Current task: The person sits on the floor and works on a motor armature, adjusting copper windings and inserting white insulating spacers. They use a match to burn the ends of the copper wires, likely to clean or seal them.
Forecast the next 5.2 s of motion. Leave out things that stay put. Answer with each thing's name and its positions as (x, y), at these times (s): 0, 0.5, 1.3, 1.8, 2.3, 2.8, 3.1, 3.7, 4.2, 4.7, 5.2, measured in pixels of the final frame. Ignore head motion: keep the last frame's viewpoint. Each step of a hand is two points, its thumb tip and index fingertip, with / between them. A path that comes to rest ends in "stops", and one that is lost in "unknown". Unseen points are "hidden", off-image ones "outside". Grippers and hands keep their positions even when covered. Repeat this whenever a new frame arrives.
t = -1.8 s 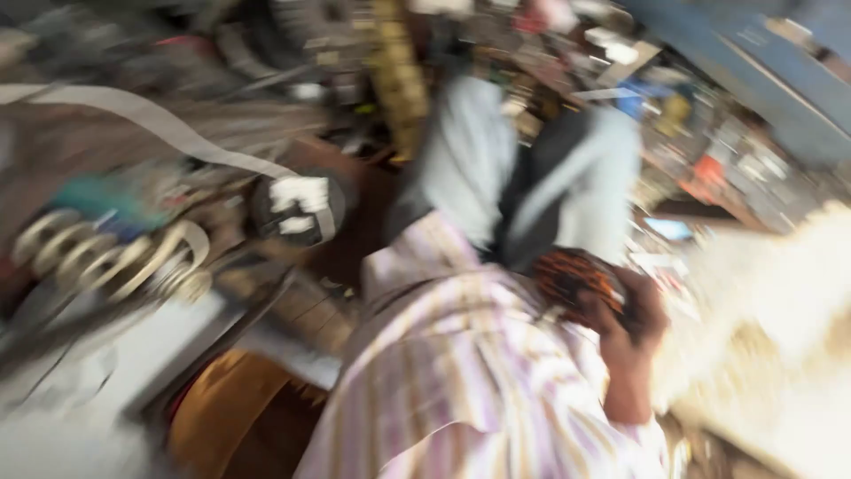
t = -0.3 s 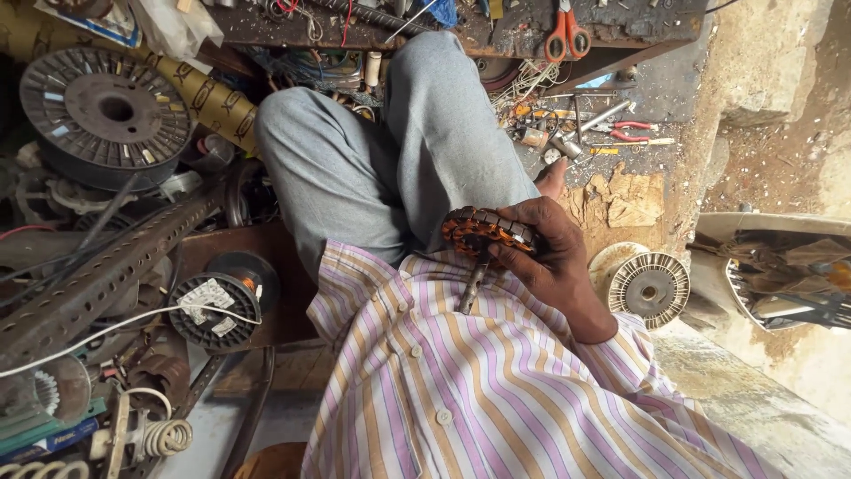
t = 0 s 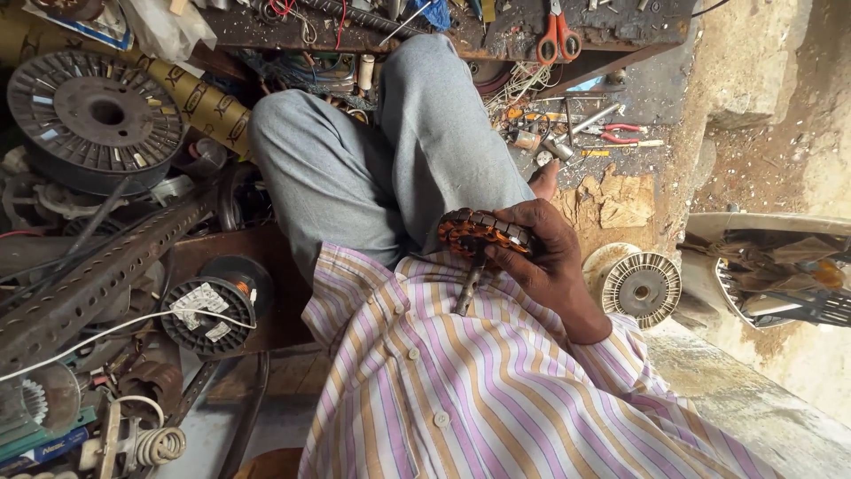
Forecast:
copper-wound motor armature: (484, 237) (477, 250) (498, 253) (494, 245) (489, 251) (486, 260) (486, 252) (491, 266) (494, 277) (493, 277) (500, 282)
white insulating spacer: hidden (506, 8) hidden hidden (547, 224) (512, 234) (484, 243) (494, 276) (500, 288) stops
right hand: (493, 252)/(499, 221) (477, 264)/(486, 235) (489, 267)/(497, 234) (490, 260)/(502, 226) (540, 228)/(555, 220) (488, 272)/(499, 240) (487, 277)/(503, 244) (502, 293)/(508, 267) (499, 304)/(510, 281) stops

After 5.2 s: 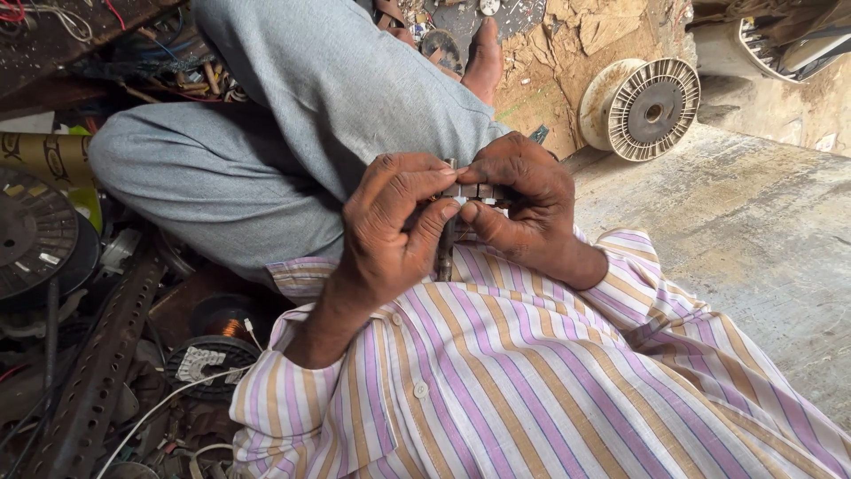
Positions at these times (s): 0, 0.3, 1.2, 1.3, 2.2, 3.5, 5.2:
copper-wound motor armature: (455, 192) (451, 186) (447, 161) (446, 164) (445, 175) (448, 137) (426, 165)
left hand: (457, 199)/(448, 174) (447, 184)/(441, 174) (441, 191)/(454, 169) (437, 191)/(453, 173) (448, 172)/(440, 155) (448, 142)/(441, 116) unknown
right hand: (465, 213)/(467, 176) (459, 200)/(457, 165) (453, 193)/(447, 142) (460, 196)/(455, 146) (464, 177)/(461, 155) (458, 159)/(451, 118) (456, 176)/(448, 141)

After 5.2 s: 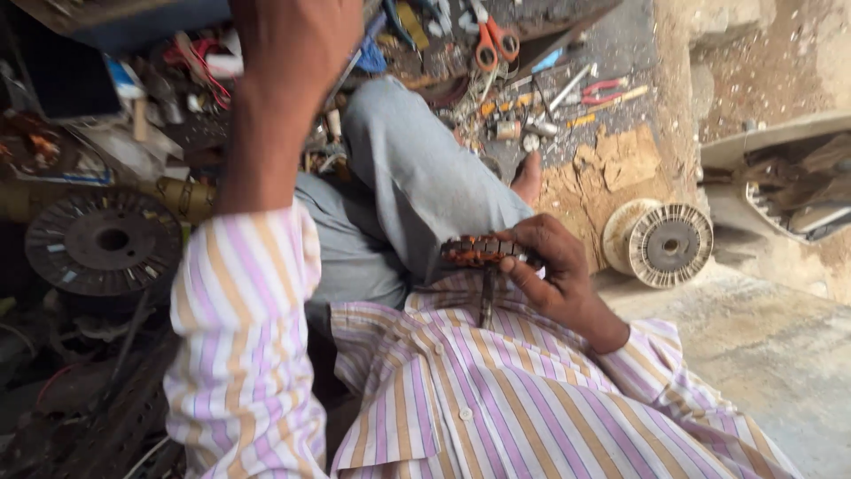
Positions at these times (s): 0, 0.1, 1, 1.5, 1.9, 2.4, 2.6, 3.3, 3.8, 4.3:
copper-wound motor armature: (484, 251) (486, 254) (490, 259) (489, 245) (490, 245) (499, 253) (502, 257) (504, 259) (506, 264) (507, 267)
white insulating spacer: hidden hidden hidden hidden hidden hidden (462, 264) (480, 261) (505, 266) (508, 276)
right hand: (505, 265)/(503, 237) (504, 267)/(501, 238) (507, 273)/(505, 245) (507, 257)/(504, 231) (510, 258)/(509, 231) (517, 273)/(517, 242) (519, 277)/(517, 246) (514, 277)/(519, 253) (514, 286)/(518, 260) (514, 289)/(519, 262)

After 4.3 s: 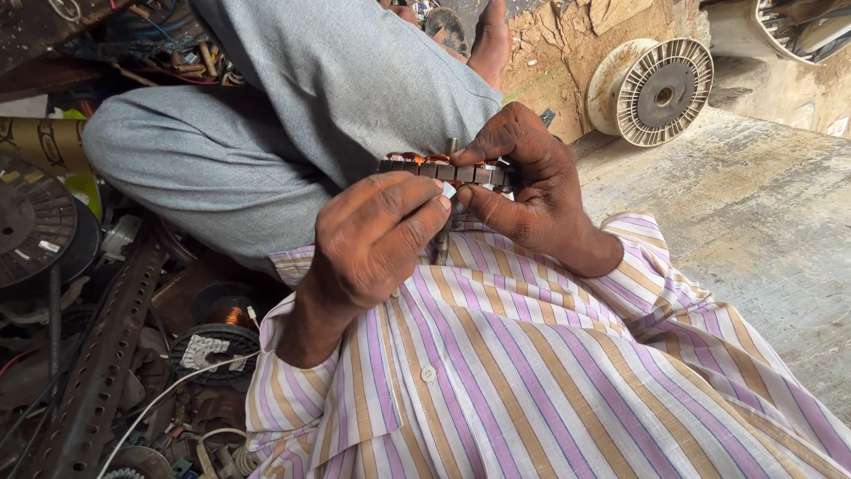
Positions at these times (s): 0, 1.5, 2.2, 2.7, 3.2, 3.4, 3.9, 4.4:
copper-wound motor armature: (449, 173) (454, 175) (454, 156) (461, 181) (458, 187) (461, 188) (451, 176) (455, 177)
white insulating spacer: (448, 190) (455, 173) hidden hidden hidden hidden hidden hidden
left hand: (434, 212)/(442, 198) (447, 176)/(442, 159) (434, 181)/(436, 142) (449, 192)/(450, 148) (452, 202)/(436, 180) (462, 195)/(442, 180) (441, 199)/(443, 184) (443, 195)/(447, 186)
right hand: (462, 201)/(464, 165) (464, 187)/(464, 149) (471, 176)/(470, 130) (492, 206)/(474, 158) (477, 216)/(470, 176) (470, 210)/(470, 173) (477, 197)/(477, 157) (471, 202)/(471, 164)

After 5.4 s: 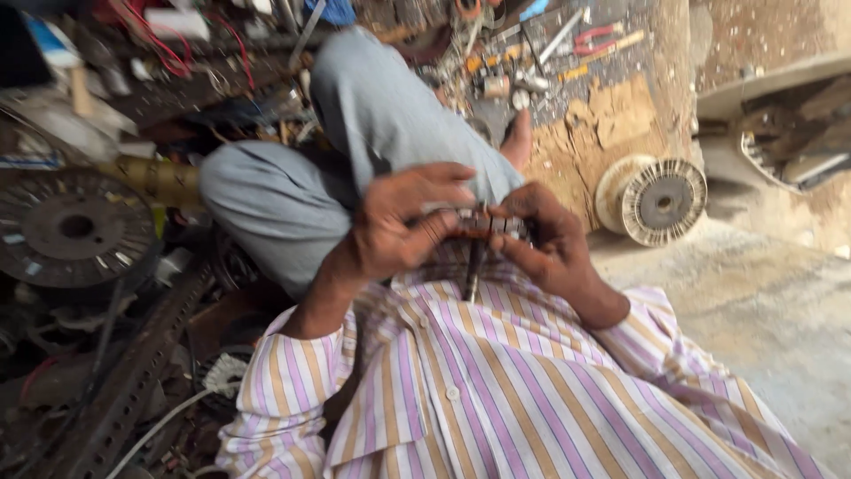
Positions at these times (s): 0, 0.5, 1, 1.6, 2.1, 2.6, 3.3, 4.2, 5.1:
copper-wound motor armature: (479, 224) (482, 223) (480, 216) (488, 232) (488, 232) (491, 233) (491, 236) (490, 229) (497, 233)
white insulating spacer: hidden hidden hidden (550, 191) (531, 175) (479, 246) (491, 254) (497, 241) (499, 242)
right hand: (497, 244)/(498, 216) (496, 250)/(496, 217) (505, 234)/(504, 206) (537, 210)/(548, 185) (506, 224)/(509, 195) (508, 266)/(507, 225) (508, 266)/(506, 235) (504, 254)/(503, 226) (503, 252)/(506, 221)

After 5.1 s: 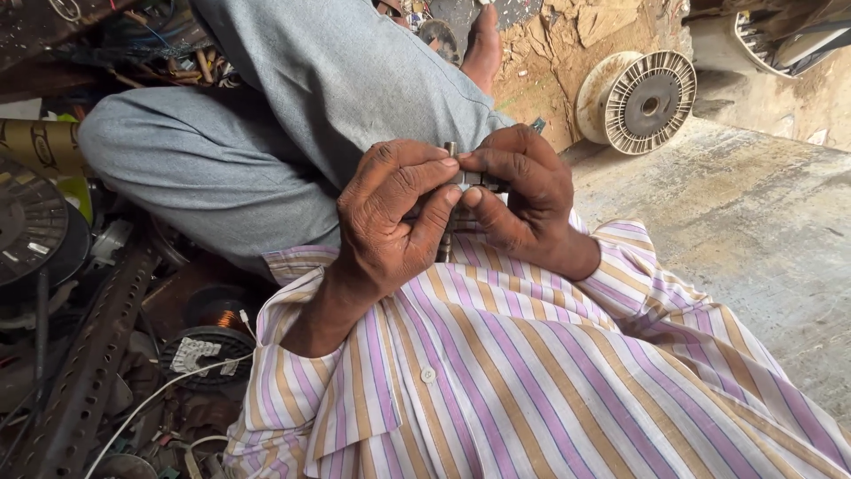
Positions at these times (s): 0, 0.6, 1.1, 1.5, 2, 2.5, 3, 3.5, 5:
copper-wound motor armature: (457, 178) (448, 182) (446, 167) (451, 160) (464, 156) (478, 172) (471, 175) (478, 175) (430, 146)
left hand: (453, 185)/(449, 167) (433, 196)/(436, 175) (420, 182)/(434, 162) (436, 174)/(453, 162) (443, 174)/(445, 124) (475, 188)/(464, 162) (471, 192)/(463, 142) (466, 189)/(464, 157) (369, 205)/(356, 142)
right hand: (469, 197)/(469, 159) (466, 213)/(463, 164) (470, 191)/(466, 149) (477, 186)/(475, 143) (494, 178)/(500, 137) (498, 200)/(491, 161) (503, 196)/(498, 159) (492, 202)/(490, 163) (538, 77)/(459, 64)

